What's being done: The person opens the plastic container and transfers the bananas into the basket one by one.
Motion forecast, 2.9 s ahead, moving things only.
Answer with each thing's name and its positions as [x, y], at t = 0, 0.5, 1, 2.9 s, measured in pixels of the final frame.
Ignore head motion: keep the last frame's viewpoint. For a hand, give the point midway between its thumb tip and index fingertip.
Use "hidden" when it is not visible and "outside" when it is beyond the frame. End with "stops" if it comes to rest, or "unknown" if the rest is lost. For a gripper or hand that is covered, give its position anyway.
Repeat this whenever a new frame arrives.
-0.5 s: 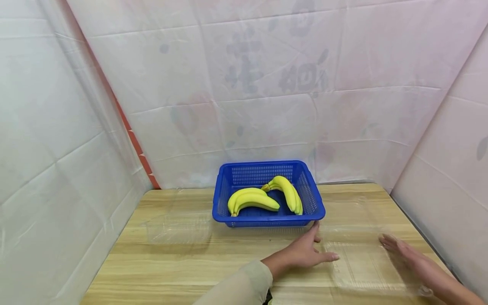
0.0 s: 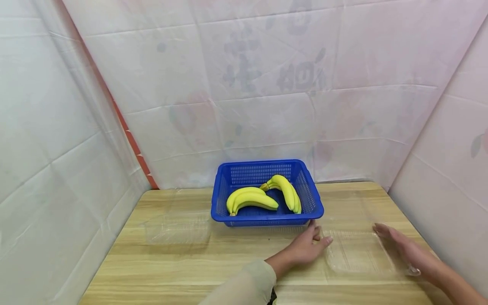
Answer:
clear plastic clamshell container: [360, 242] [359, 234] [357, 230] [360, 221]
right hand: [389, 229] [386, 220] [383, 216] unknown

